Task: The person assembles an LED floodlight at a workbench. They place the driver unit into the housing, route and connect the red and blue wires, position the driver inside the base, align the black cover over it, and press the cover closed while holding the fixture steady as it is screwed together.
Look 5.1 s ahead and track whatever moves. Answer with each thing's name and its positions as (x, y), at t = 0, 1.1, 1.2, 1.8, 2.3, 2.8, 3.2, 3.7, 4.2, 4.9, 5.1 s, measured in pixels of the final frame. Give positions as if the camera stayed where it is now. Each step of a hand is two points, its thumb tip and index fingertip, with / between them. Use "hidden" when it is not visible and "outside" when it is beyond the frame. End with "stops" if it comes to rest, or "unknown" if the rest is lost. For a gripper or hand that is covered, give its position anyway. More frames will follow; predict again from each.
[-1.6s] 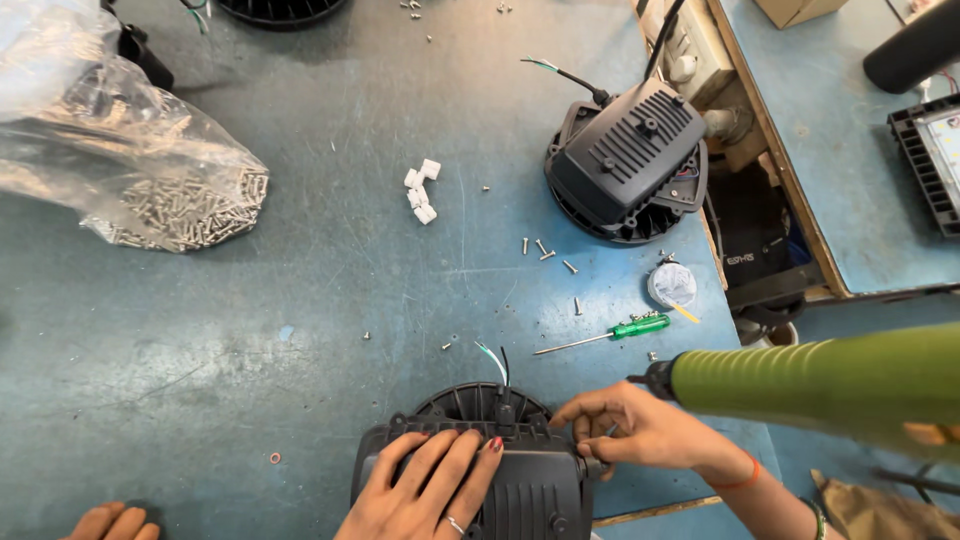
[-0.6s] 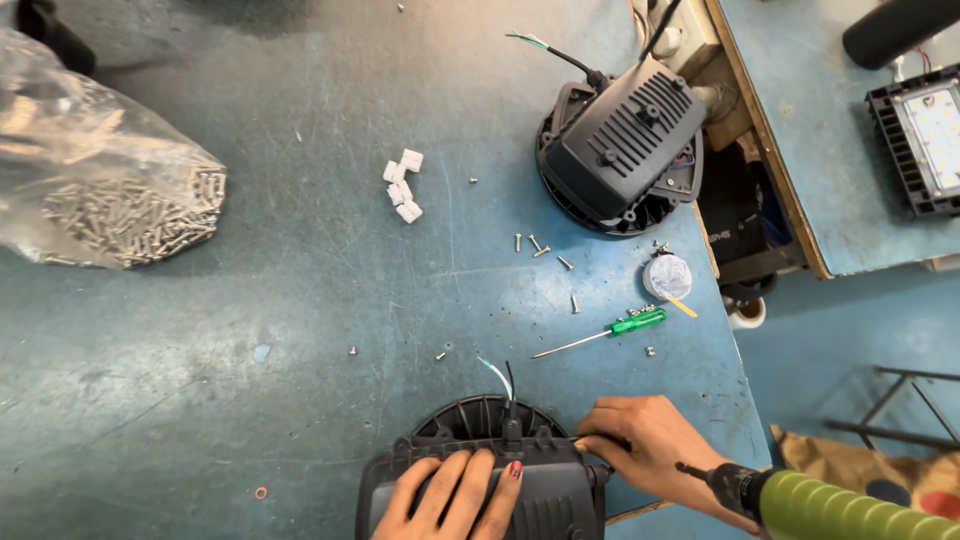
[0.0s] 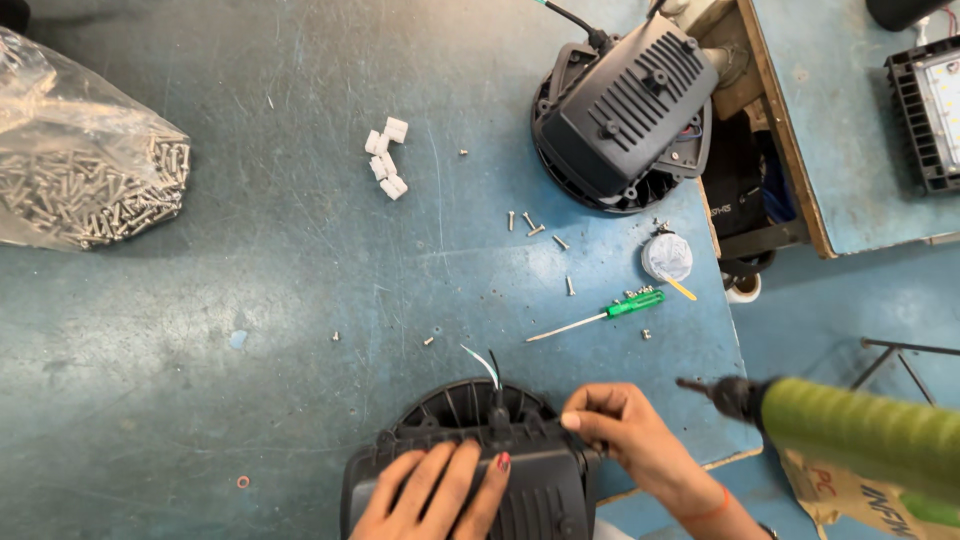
black ribbed driver cover: (468, 489) (501, 521) (504, 513) (497, 485) (504, 430) (494, 434) (493, 411) (491, 418) (490, 434) (493, 425) (505, 438)
black power cable: (498, 393) (494, 356) (496, 354) (494, 342) (587, 350) (588, 380) (585, 360) (582, 364) (582, 360) (571, 362) hidden
left hand: (484, 501)/(497, 462) outside/(498, 449) outside/(500, 446) outside/(492, 392) (556, 463)/(538, 416) (554, 450)/(526, 423) (530, 427)/(513, 393) (531, 438)/(518, 404) (540, 461)/(517, 424) (527, 452)/(494, 407) (531, 476)/(488, 407)
right hand: (568, 420)/(574, 431) (600, 416)/(597, 427) (602, 419)/(602, 424) (602, 391)/(582, 379) (604, 324)/(594, 331) (600, 364)/(595, 341) (623, 344)/(617, 332) (620, 348)/(617, 341) (617, 347)/(611, 346) (593, 366)/(585, 354) (593, 366)/(589, 349)

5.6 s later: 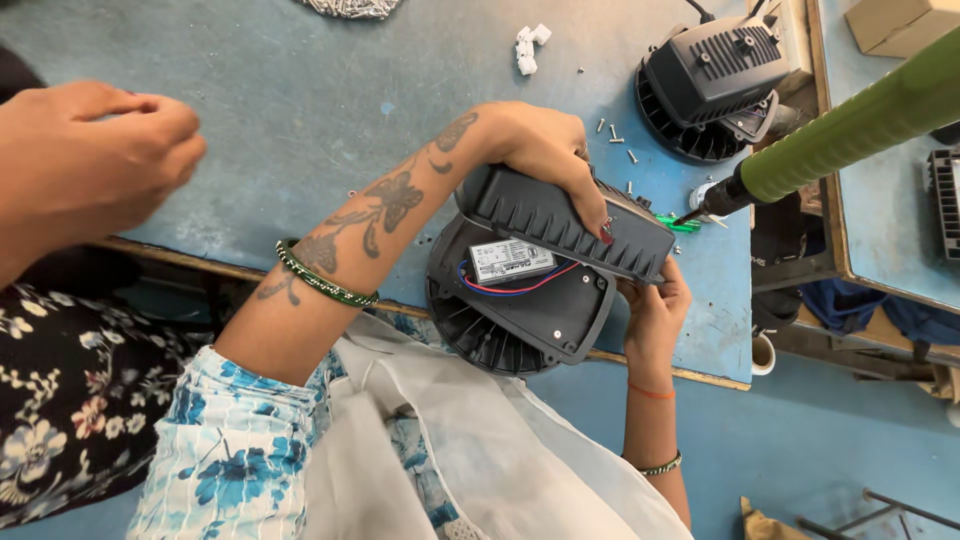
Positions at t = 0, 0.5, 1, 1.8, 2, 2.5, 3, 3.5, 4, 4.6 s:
black ribbed driver cover: (567, 222) (565, 243) (582, 233) (589, 229) (585, 233) (576, 227) (575, 210) (561, 215) (567, 212) (556, 204)
left hand: (591, 232)/(557, 213) (562, 267)/(579, 195) (563, 264)/(598, 172) (579, 246)/(587, 194) (583, 244)/(586, 201) (578, 232)/(589, 198) (599, 215)/(581, 199) (587, 218)/(577, 197) (587, 214)/(577, 196) (572, 204)/(573, 179)
right hand: (638, 269)/(640, 249) (638, 200)/(608, 197) (609, 171)/(589, 165) (599, 157)/(586, 155) (597, 159)/(584, 164) (585, 162)/(569, 169) (662, 212)/(632, 207) (641, 245)/(623, 238) (605, 292)/(607, 283) (562, 299)/(562, 277)

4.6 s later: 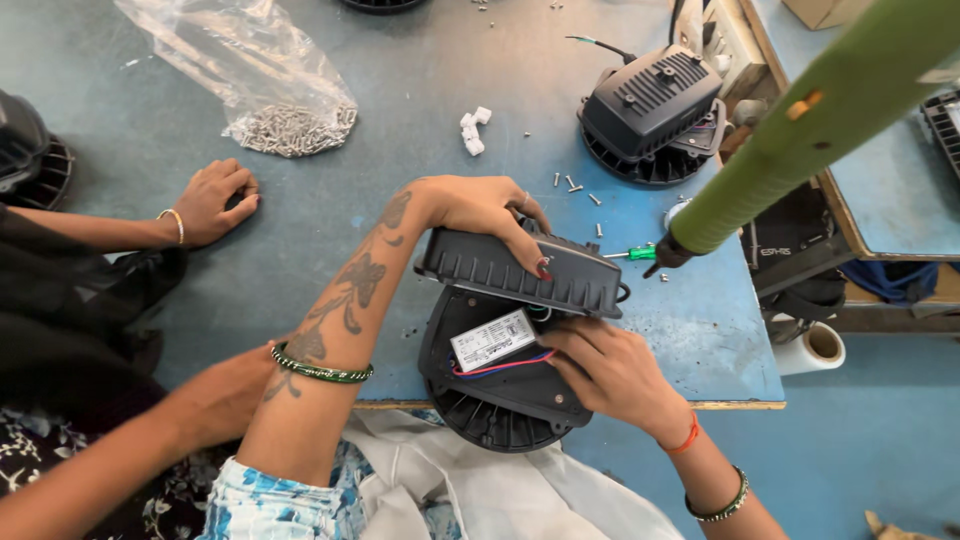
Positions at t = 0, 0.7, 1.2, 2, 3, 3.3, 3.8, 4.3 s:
black ribbed driver cover: (521, 270) (519, 320) (511, 302) (517, 285) (508, 292) (502, 297) (520, 337) (514, 339)
left hand: (529, 270)/(535, 238) (519, 353)/(543, 258) (513, 330)/(524, 246) (517, 295)/(526, 237) (510, 307)/(519, 241) (505, 318)/(518, 245) (519, 385)/(517, 270) (493, 398)/(524, 288)
right hand: (554, 359)/(548, 338) (578, 372)/(586, 368) (563, 360)/(567, 354) (541, 364)/(530, 331) (498, 380)/(480, 363) (521, 332)/(525, 316) (551, 369)/(558, 338) (614, 366)/(601, 337)

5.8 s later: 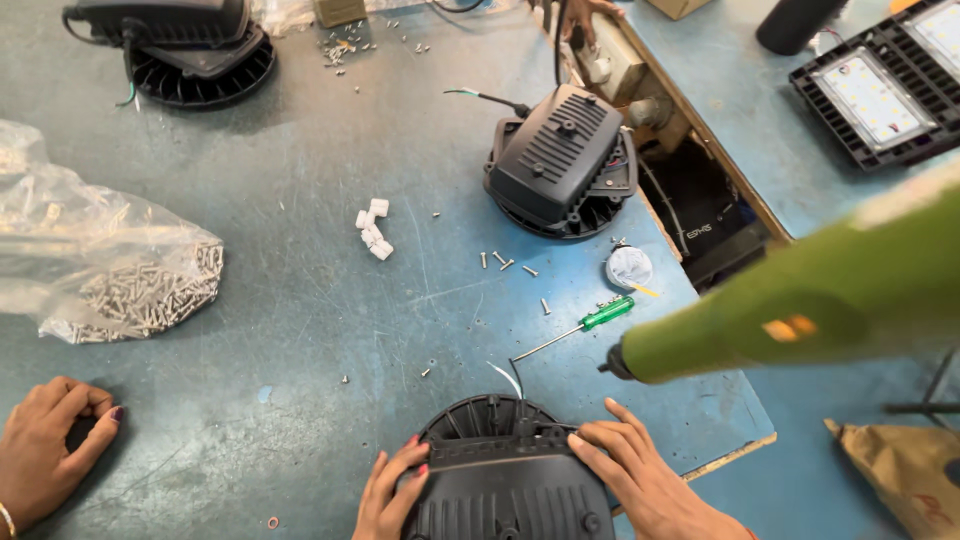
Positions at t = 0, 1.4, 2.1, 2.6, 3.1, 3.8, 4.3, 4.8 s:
black ribbed driver cover: (507, 495) (517, 501) (523, 504) (525, 509) (527, 509) (531, 510) (524, 494) (546, 497)
black power cable: (522, 402) (529, 408) (534, 393) (534, 393) (534, 375) (531, 369) (525, 369) hidden
left hand: (419, 492)/(427, 469) (513, 501)/(518, 449) (529, 504)/(533, 449) (521, 517)/(528, 439) (525, 515)/(532, 440) outside/(528, 439) outside/(518, 422) (598, 466)/(587, 387)
right hand: (595, 505)/(572, 433) (591, 424)/(583, 440) (598, 413)/(538, 387) (534, 396)/(534, 419) (533, 340)/(533, 362) (523, 326)/(521, 345) (521, 370)/(526, 381) (529, 350)/(528, 344)

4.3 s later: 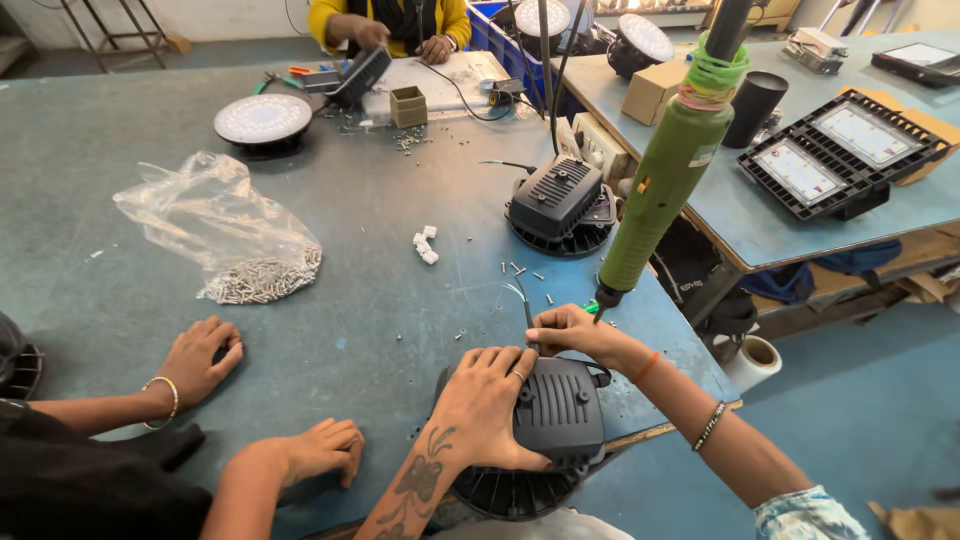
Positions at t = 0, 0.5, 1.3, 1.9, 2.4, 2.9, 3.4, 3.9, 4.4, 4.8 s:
black ribbed driver cover: (528, 408) (544, 409) (577, 433) (576, 436) (582, 445) (575, 422) (523, 418) (506, 412) (486, 386) (489, 382)
round black finned floodlight base: (510, 450) (510, 450) (510, 450) (510, 450) (510, 450) (510, 450) (510, 450) (501, 455) (483, 435) (482, 439)
black power cable: (530, 318) hidden hidden hidden hidden hidden (463, 297) stops
left hand: (541, 461)/(524, 356) (583, 380)/(574, 329) (451, 443)/(447, 391) (277, 323)/(262, 319) (268, 332)/(253, 323) (352, 452)/(342, 428) (447, 427)/(441, 385) (450, 415)/(437, 369) (466, 413)/(421, 369) (466, 413)/(438, 372)
right hand: (528, 333)/(533, 347) (536, 329)/(536, 328) (627, 370)/(623, 378) (612, 369)/(614, 385) (610, 380)/(593, 387) (618, 376)/(589, 360) (619, 368)/(594, 347) (627, 374)/(601, 347) (585, 316)/(534, 309) (599, 332)/(546, 307)

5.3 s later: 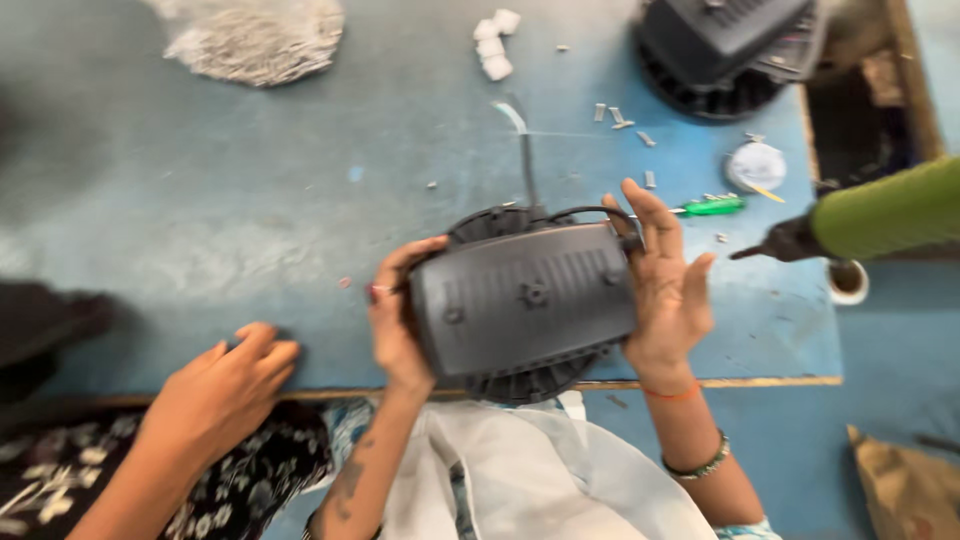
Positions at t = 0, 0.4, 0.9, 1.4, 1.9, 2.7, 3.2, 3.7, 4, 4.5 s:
black ribbed driver cover: (525, 300) (532, 295) (502, 294) (508, 296) (525, 290) (530, 300) (521, 303) (514, 314) (513, 316) (528, 296)
round black finned floodlight base: (518, 309) (529, 303) (518, 301) (524, 301) (533, 302) (526, 309) (504, 313) (493, 322) (495, 325) (515, 310)
left hand: (374, 290)/(428, 246) (402, 278)/(442, 253) (424, 285)/(441, 236) (447, 288)/(448, 236) (447, 291)/(449, 242) (432, 291)/(442, 249) (482, 337)/(450, 259) (477, 343)/(447, 267) (479, 343)/(449, 269) (486, 332)/(459, 260)
right hand: (712, 251)/(635, 194) (619, 288)/(624, 218) (517, 358)/(500, 249) (522, 358)/(492, 262) (679, 272)/(641, 234) (709, 262)/(656, 216) (623, 350)/(632, 326) (589, 370)/(608, 368) (594, 368)/(610, 370) (604, 337)/(615, 332)

